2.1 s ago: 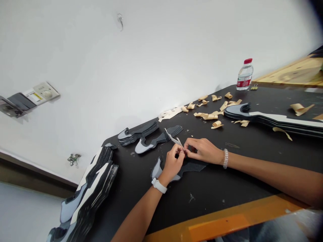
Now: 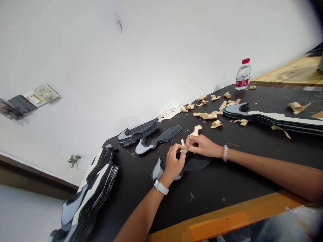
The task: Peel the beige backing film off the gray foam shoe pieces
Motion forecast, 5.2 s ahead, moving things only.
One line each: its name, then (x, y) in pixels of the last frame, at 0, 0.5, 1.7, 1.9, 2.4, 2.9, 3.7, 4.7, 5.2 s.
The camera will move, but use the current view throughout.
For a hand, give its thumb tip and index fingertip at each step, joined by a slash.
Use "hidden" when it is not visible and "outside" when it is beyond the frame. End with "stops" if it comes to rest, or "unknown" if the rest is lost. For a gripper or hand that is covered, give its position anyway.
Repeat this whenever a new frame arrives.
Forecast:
beige backing film: (185, 143) (191, 138) (188, 137) (190, 135) (193, 135) (206, 122) stops
beige backing film: (196, 130) hidden hidden hidden hidden (196, 139) (191, 138) (190, 140) (185, 145)
left hand: (183, 153)/(186, 151) (183, 152)/(184, 154) (184, 152)/(181, 158) (188, 154)/(183, 161) (192, 157)/(182, 164) (192, 157)/(184, 166) (182, 152)/(178, 144) (182, 154)/(181, 146) (179, 152)/(180, 150)
right hand: (189, 147)/(190, 148) (193, 139)/(194, 139) (191, 139)/(193, 135) (190, 139)/(194, 139) (193, 133)/(196, 133) (198, 125)/(197, 121) (187, 145)/(185, 140) (188, 147)/(184, 141) (190, 142)/(189, 140)

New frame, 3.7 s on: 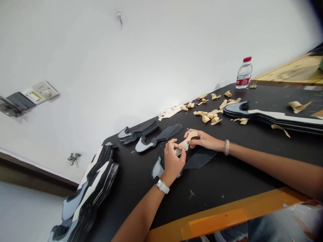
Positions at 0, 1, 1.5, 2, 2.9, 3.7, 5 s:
beige backing film: (191, 136) (190, 138) (185, 143) (185, 148) (183, 145) (177, 142) (194, 130)
left hand: (182, 150)/(178, 142) (182, 152)/(181, 144) (179, 150)/(180, 148) (181, 150)/(179, 143) (179, 149)/(181, 149) (180, 149)/(183, 151) (179, 149)/(181, 146)
right hand: (187, 142)/(185, 138) (188, 145)/(184, 139) (190, 140)/(189, 138) (187, 144)/(184, 143) (187, 146)/(184, 145) (187, 148)/(184, 148) (197, 126)/(198, 128)

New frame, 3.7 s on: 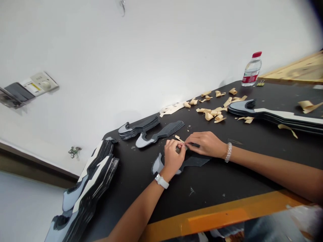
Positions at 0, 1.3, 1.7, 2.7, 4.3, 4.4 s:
white zigzag shoe overlay strip: (182, 143) (187, 140) (187, 134) (178, 134) (199, 122) (200, 122)
gray and black foam shoe piece: (185, 163) (185, 163) (185, 163) (185, 163) (192, 161) (193, 161)
beige backing film: (179, 139) (196, 127) (201, 120) (210, 113) hidden hidden
left hand: (182, 147)/(184, 149) (180, 146)/(182, 143) (181, 148)/(183, 141) (185, 148)/(180, 136) (204, 163)/(201, 154) (205, 164)/(201, 155)
right hand: (189, 145)/(186, 145) (200, 124)/(200, 125) (206, 117)/(207, 119) (205, 116)/(210, 105) (198, 120)/(197, 116) (197, 120)/(197, 116)

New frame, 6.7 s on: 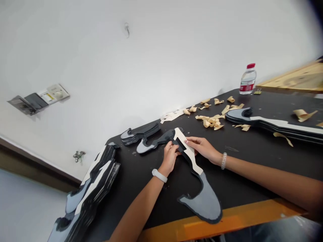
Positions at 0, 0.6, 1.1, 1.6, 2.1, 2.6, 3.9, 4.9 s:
left hand: (179, 145)/(179, 144) (180, 146)/(179, 144) (180, 146)/(180, 145) (181, 147)/(180, 145) (181, 147)/(181, 144) (181, 147)/(181, 144) (182, 146)/(181, 144) (183, 147)/(183, 138)
right hand: (185, 141)/(182, 139) (184, 144)/(187, 146) stops

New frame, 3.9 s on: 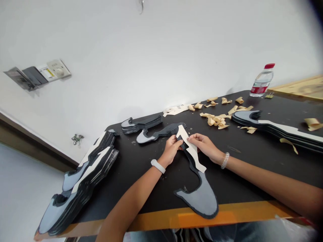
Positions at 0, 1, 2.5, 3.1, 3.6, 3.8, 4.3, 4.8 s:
gray and black foam shoe piece: (197, 168) (197, 169) (203, 170) (202, 169) (202, 165) (201, 165) (196, 165) (196, 161)
left hand: (184, 141)/(183, 139) (184, 141)/(185, 133) (184, 146)/(180, 128) (184, 146)/(179, 128) (182, 144)/(174, 128) (181, 144)/(173, 128) (179, 140)/(171, 129) (190, 144)/(170, 129)
right hand: (187, 139)/(189, 141) (187, 139)/(190, 141) (187, 142)/(190, 143) (186, 142)/(191, 142) (185, 143)/(192, 146) stops

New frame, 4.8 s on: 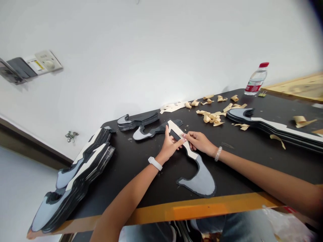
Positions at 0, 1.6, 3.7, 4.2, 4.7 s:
white zigzag shoe overlay strip: (185, 141) (191, 128) (267, 122) (270, 122) (270, 122)
gray and black foam shoe piece: (192, 157) (184, 135) (260, 122) stops
left hand: (186, 140)/(166, 126) (180, 142)/(183, 134) unknown
right hand: (182, 136)/(189, 142) (195, 121)/(204, 113) (255, 120)/(259, 119) (201, 131)/(199, 124) (178, 114)/(179, 111)

